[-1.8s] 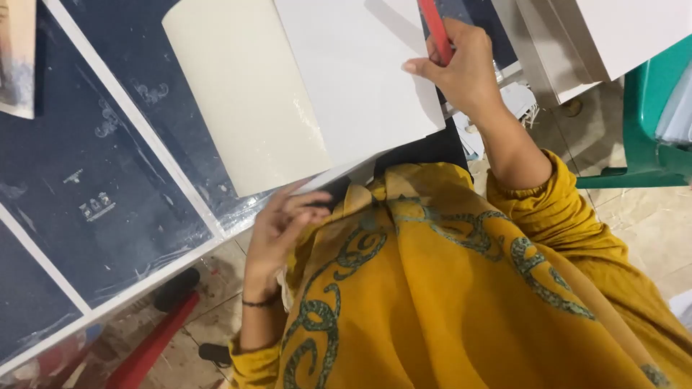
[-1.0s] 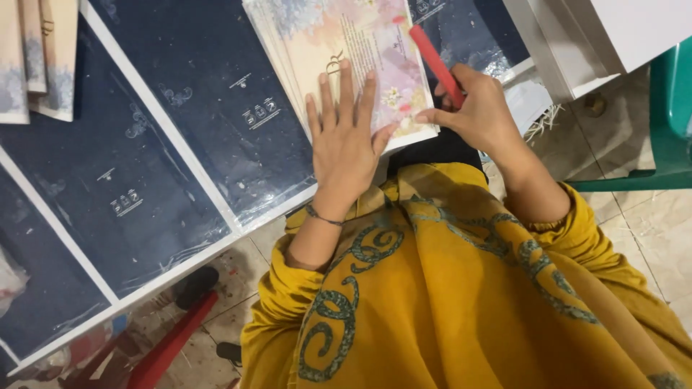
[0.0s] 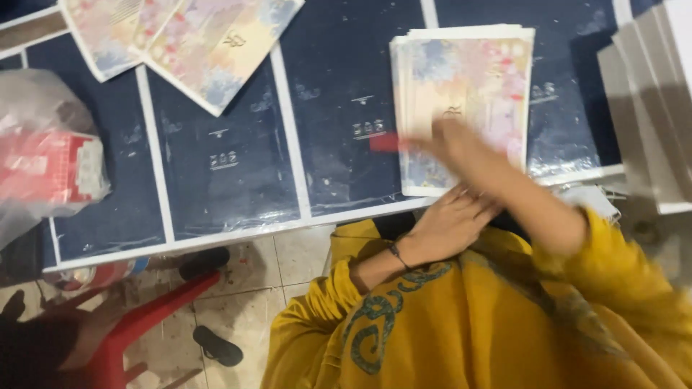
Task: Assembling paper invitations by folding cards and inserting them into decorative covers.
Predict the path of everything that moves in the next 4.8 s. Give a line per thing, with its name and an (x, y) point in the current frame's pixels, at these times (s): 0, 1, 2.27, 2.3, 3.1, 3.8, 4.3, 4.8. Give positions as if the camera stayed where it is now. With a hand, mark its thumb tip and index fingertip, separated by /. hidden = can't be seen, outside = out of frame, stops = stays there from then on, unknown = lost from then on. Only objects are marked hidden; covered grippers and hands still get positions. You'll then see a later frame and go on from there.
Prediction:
red flat stick: (432, 146) (579, 124) (538, 167) (536, 165) (641, 102) outside outside (589, 136)
floral invitation cover with text: hidden (242, 5) (468, 112) (468, 112) (425, 114) (430, 119) (393, 130) (393, 130)
white insert card: hidden outside outside outside outside outside (586, 146) (489, 148)
left hand: (476, 226)/(504, 200) (242, 15)/(249, 9) (503, 180)/(485, 174) (502, 181)/(485, 175) (328, 167)/(322, 164) (334, 154)/(330, 153) (433, 176)/(433, 154) (435, 176)/(433, 155)
right hand: (403, 139)/(431, 151) (559, 115)/(578, 122) (500, 168)/(504, 162) (497, 169)/(504, 162) (619, 128)/(639, 122) outside (645, 134)/(669, 133) (540, 126)/(567, 142)

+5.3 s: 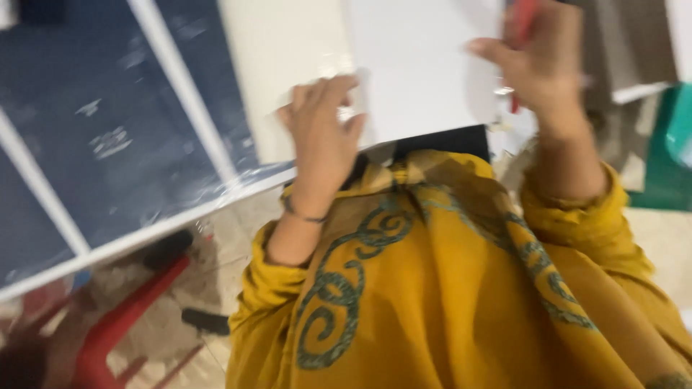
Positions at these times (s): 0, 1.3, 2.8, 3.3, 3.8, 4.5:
red flat stick: (521, 32) (489, 64) (545, 4) (536, 72) (514, 87) (523, 41)
floral invitation cover with text: (303, 59) (396, 45) (411, 20) (411, 20) (411, 20) hidden
floral monogram invitation cover: hidden hidden hidden (417, 33) (392, 43) (396, 44)
left hand: (364, 115)/(360, 84) (432, 105)/(409, 42) unknown
right hand: (463, 39)/(516, 41) (445, 105)/(485, 88) (516, 24)/(513, 12) (519, 67)/(498, 85) (466, 106)/(467, 97) (500, 78)/(500, 61)

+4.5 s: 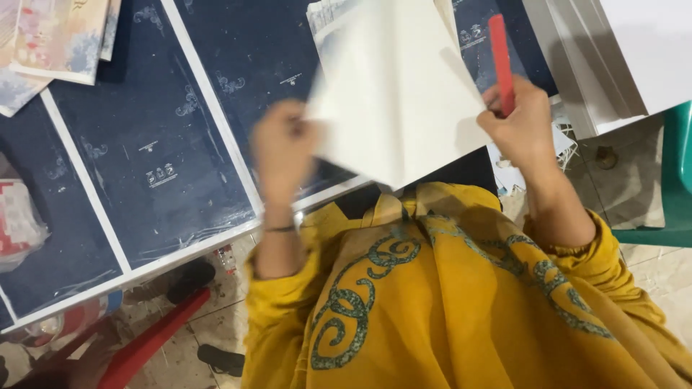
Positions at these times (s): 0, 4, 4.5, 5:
red flat stick: (504, 86) hidden hidden (575, 69)
floral monogram invitation cover: (395, 92) (352, 98) stops
white insert card: (654, 49) (654, 49) (515, 88) (468, 101)
left hand: (322, 128)/(318, 124) (252, 165)/(248, 167) (255, 164)/(251, 164) (382, 149)/(381, 136)

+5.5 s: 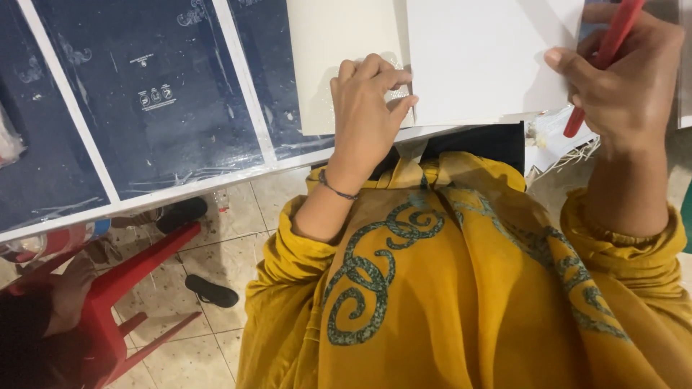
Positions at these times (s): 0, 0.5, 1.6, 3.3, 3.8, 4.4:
red flat stick: (608, 52) (592, 44) (585, 40) outside outside outside
floral monogram invitation cover: (357, 49) (357, 49) (451, 34) outside stops
white insert card: (492, 54) (478, 52) hidden hidden hidden hidden
left hand: (417, 99)/(412, 81) (415, 99)/(420, 78) (496, 87)/(483, 19) (489, 147)/(510, 103) (445, 132)/(452, 116) outside
right hand: (545, 43)/(570, 29) (529, 57)/(570, 61) (540, 56)/(544, 77) outside outside outside

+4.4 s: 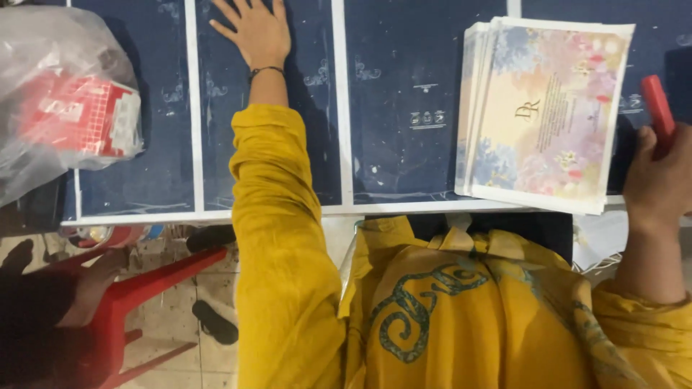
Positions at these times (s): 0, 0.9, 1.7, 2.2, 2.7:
red flat stick: (662, 124) (625, 201) (641, 209) (635, 202) (648, 169)
floral invitation cover with text: hidden (522, 121) (543, 131) (544, 129) (533, 130)
left hand: outside (473, 90)/(460, 70) (606, 208)/(574, 201) (593, 205)/(576, 203) (427, 153)/(425, 141)
right hand: (649, 129)/(662, 132) (600, 212)/(588, 216) (582, 205)/(587, 197) (581, 207)/(584, 201) (617, 194)/(629, 173)

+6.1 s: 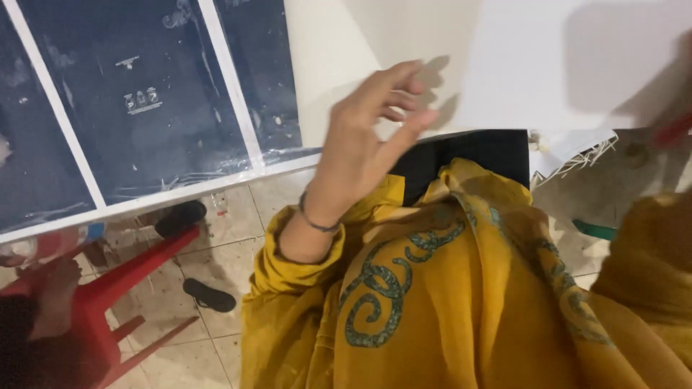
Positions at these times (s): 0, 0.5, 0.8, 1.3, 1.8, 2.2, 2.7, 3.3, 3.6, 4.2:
red flat stick: hidden (647, 42) (636, 45) (614, 29) (588, 33) (580, 27) (557, 57) outside (435, 97) (455, 14)
floral invitation cover with text: (384, 59) (384, 59) (384, 59) (384, 59) (384, 59) (361, 34) (476, 30) (466, 6) stops
white insert card: hidden (505, 62) (501, 62) (534, 39) (510, 41) (525, 33) hidden hidden hidden hidden
left hand: (426, 111)/(418, 65) (423, 110)/(417, 78) (422, 109)/(417, 80) (424, 106)/(426, 79) (399, 184)/(405, 169) (398, 99)/(395, 52) (509, 91)/(497, 15) (506, 150)/(520, 74) (492, 163)/(499, 153) (491, 160)/(516, 145)

